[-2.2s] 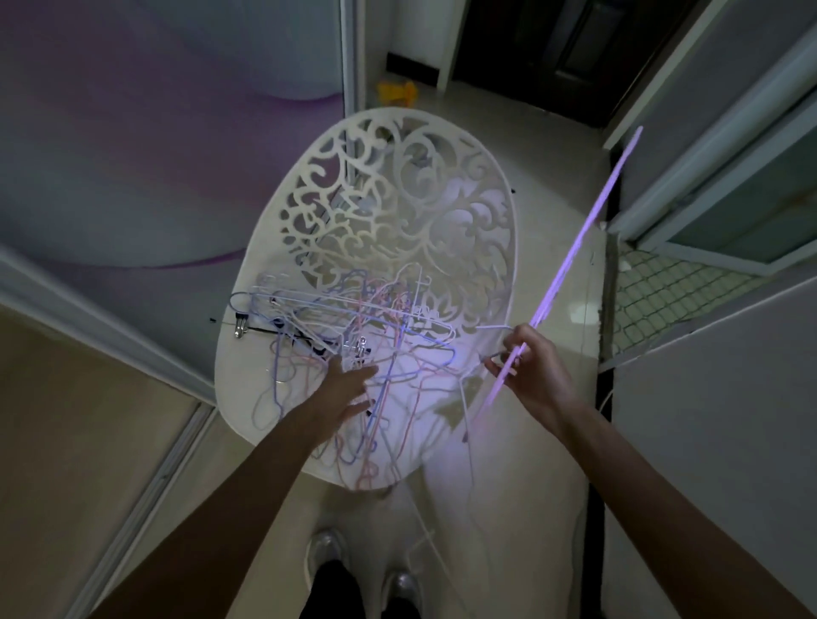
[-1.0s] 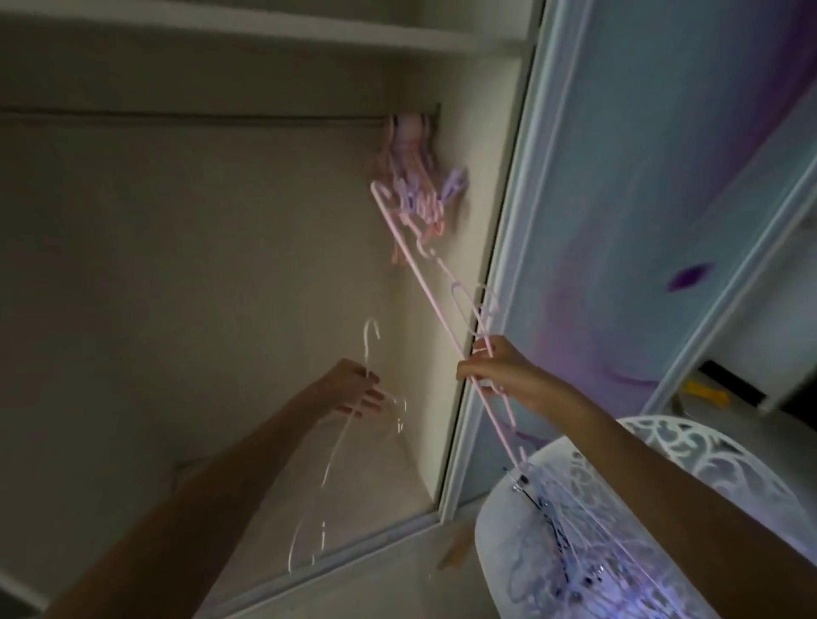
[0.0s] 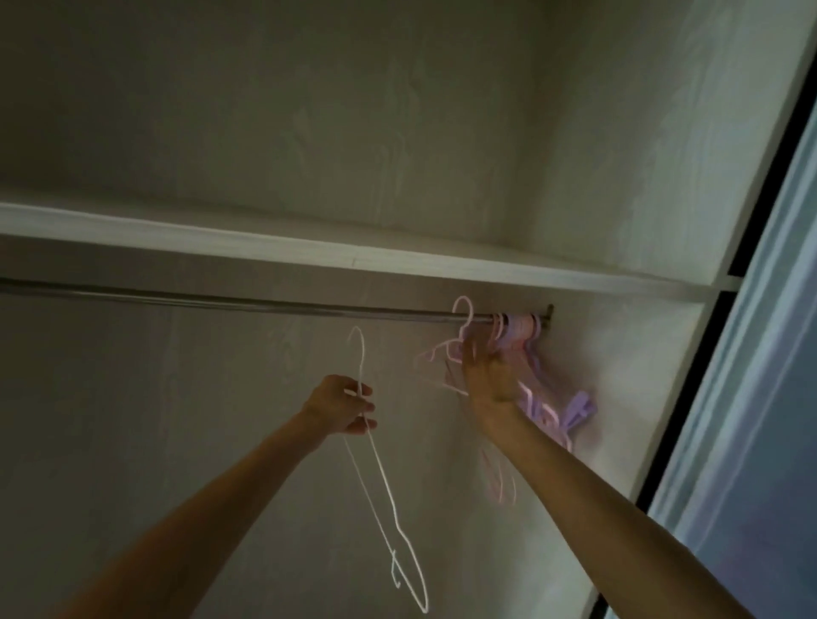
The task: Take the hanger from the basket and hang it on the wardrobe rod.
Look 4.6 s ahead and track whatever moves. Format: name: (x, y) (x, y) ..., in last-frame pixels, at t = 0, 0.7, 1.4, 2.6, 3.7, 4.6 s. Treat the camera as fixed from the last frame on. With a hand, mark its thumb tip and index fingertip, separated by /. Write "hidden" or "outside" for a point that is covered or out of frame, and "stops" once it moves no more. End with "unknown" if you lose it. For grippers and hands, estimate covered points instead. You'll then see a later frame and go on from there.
pink plastic hanger: (462, 368) (454, 396) (489, 397) (489, 397) (489, 397) hidden
white wire hanger: (383, 475) (389, 438) (418, 444) (471, 414) (486, 442) hidden
left hand: (370, 408)/(371, 400) (382, 378)/(385, 369) (422, 369)/(424, 374) (395, 355)/(399, 299) outside outside
right hand: (479, 398)/(477, 382) (442, 329)/(445, 298) (441, 361)/(448, 369) (462, 338)/(470, 307) outside outside

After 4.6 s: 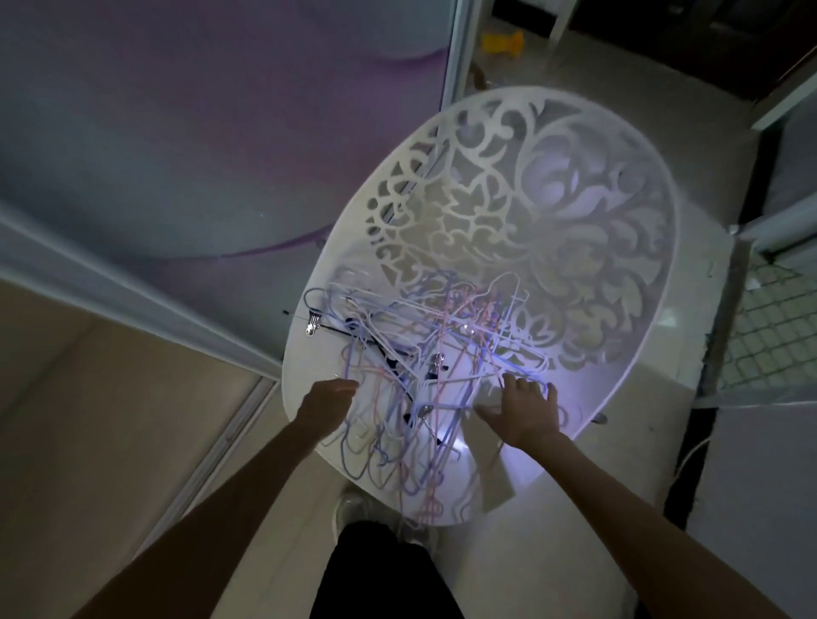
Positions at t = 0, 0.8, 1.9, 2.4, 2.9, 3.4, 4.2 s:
pink wire hanger: hidden (550, 427) (364, 294) (316, 309) (297, 309) (261, 394) (331, 465)
blue wire hanger: hidden hidden hidden (459, 376) (456, 340) (488, 411) (491, 401)
left hand: (343, 398)/(350, 389) (396, 351)/(388, 322) (329, 305)/(341, 295) (275, 350)/(286, 331) (254, 357)/(267, 335) (224, 480)/(234, 464) (379, 461)/(354, 467)
right hand: (479, 404)/(506, 381) (539, 365)/(543, 370) (491, 367)/(484, 346) (461, 440)/(472, 364) (477, 412)/(456, 327) (498, 483)/(501, 393) (502, 448)/(478, 364)

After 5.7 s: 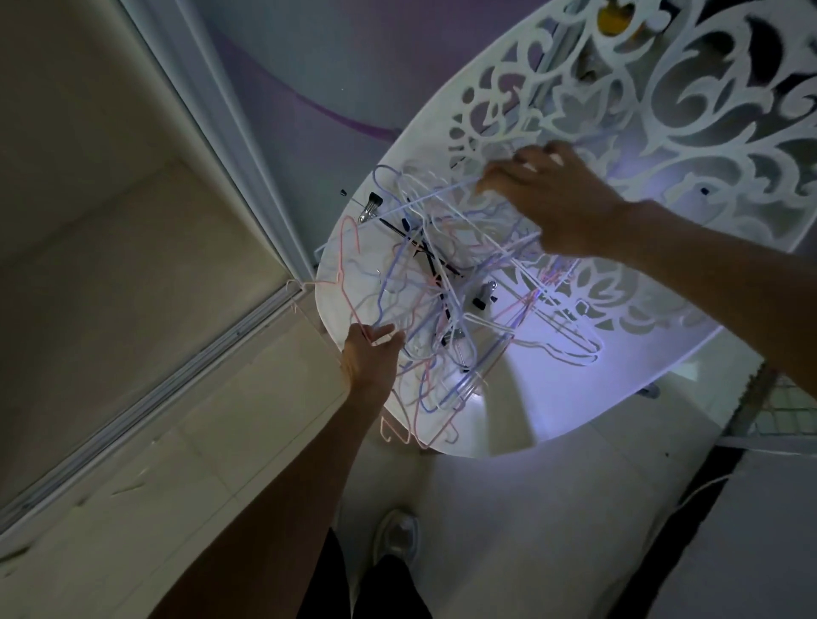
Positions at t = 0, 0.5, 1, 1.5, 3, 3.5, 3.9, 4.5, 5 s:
pink wire hanger: (360, 325) (266, 380) outside hidden hidden hidden hidden hidden hidden
blue wire hanger: (485, 191) (547, 298) hidden hidden hidden hidden hidden hidden hidden
left hand: (399, 331)/(379, 340) (260, 339)/(289, 364) outside unknown
right hand: (552, 222)/(484, 178) (575, 351)/(557, 304) outside/(23, 306) unknown

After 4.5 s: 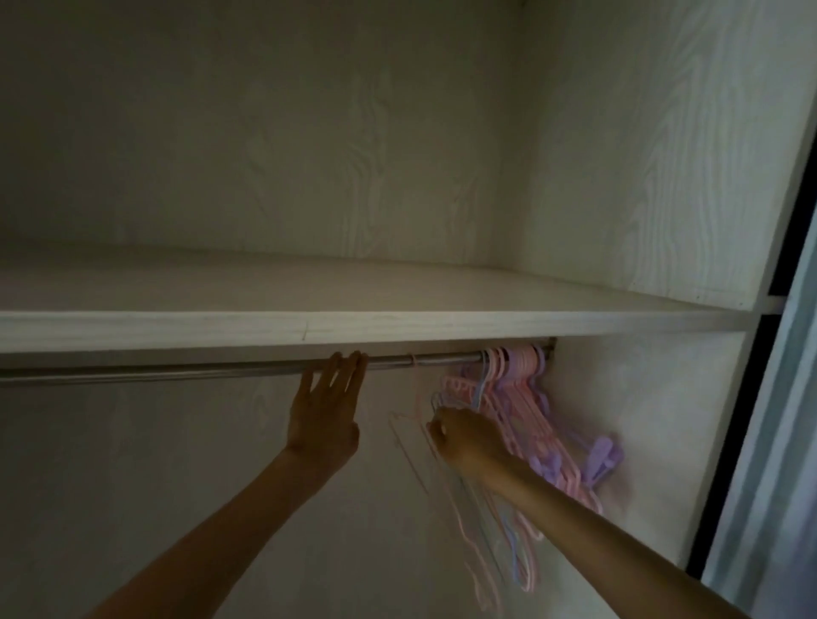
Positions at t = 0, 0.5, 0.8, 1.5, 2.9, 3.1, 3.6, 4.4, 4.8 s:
pink wire hanger: (447, 488) (387, 453) (469, 477) (476, 477) stops
left hand: (358, 429)/(357, 351) (366, 412)/(363, 337) (373, 415)/(362, 338) (443, 513)/(430, 460) outside outside outside outside outside
right hand: (429, 415)/(438, 422) (425, 383)/(431, 356) (460, 374)/(463, 352) (554, 481)/(539, 471) outside outside outside unknown

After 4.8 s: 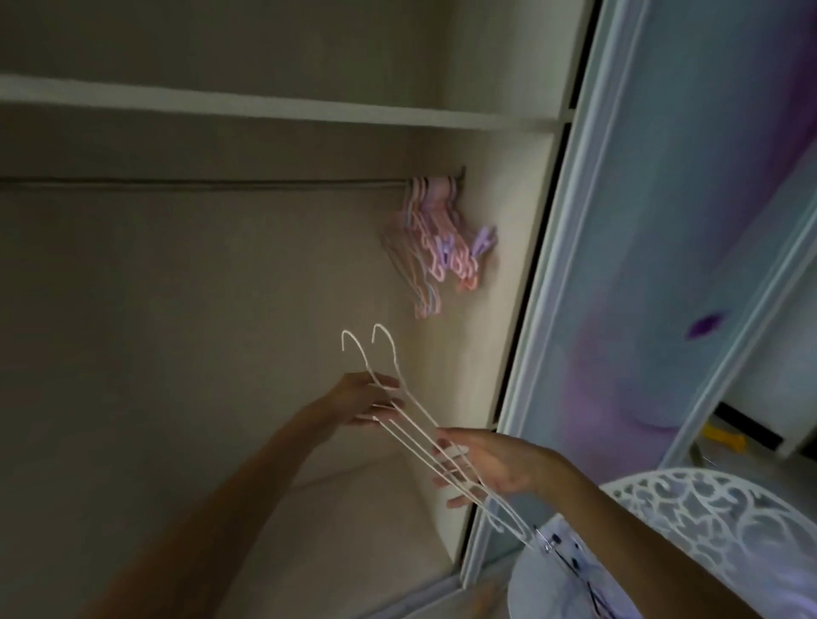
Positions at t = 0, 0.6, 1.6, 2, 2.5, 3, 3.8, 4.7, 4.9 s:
white wire hanger: (447, 447) (409, 248) (358, 257) (406, 265) (394, 252) (394, 252) (394, 252) (394, 252) hidden
white wire hanger: (421, 444) (328, 352) (316, 295) (321, 296) (369, 275) (374, 261) (394, 269) (396, 251) hidden
left hand: (392, 392)/(398, 387) (298, 301)/(310, 292) (316, 248)/(326, 244) (317, 250)/(327, 248) (353, 223)/(353, 231) (323, 212)/(318, 168) (333, 229)/(318, 171) (477, 374)/(484, 374) (535, 452)/(542, 455)
right hand: (434, 442)/(433, 461) (395, 225)/(397, 258) (358, 191)/(362, 169) (396, 193)/(398, 172) (343, 259)/(351, 275) (362, 242)/(367, 256) (390, 212)/(389, 184) (536, 418)/(526, 411) (610, 503)/(596, 500)

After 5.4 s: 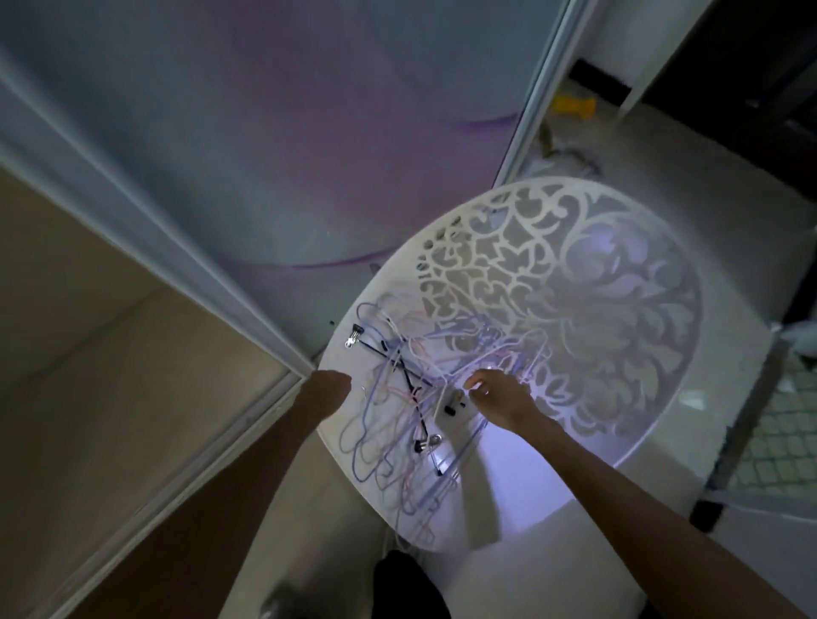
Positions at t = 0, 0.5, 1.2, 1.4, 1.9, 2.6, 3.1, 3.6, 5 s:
white and pink wire hangers: (462, 389) (440, 418) (424, 443) (419, 426) (429, 437) (441, 426) (543, 411) (595, 396) (589, 407)
left hand: (350, 384)/(345, 384) (368, 433)/(357, 410) (421, 398)/(423, 391) (390, 398)/(390, 375) (367, 437)/(367, 427) (368, 446)/(362, 439) (356, 441)/(352, 436) (396, 406)/(366, 378) (394, 391)/(391, 382)
right hand: (472, 390)/(465, 390) (438, 400)/(432, 405) (414, 424)/(411, 432) (413, 401)/(407, 411) (401, 406)/(417, 421) (416, 416)/(402, 413) (527, 420)/(519, 433) (607, 370)/(587, 385) (600, 402)/(591, 415)

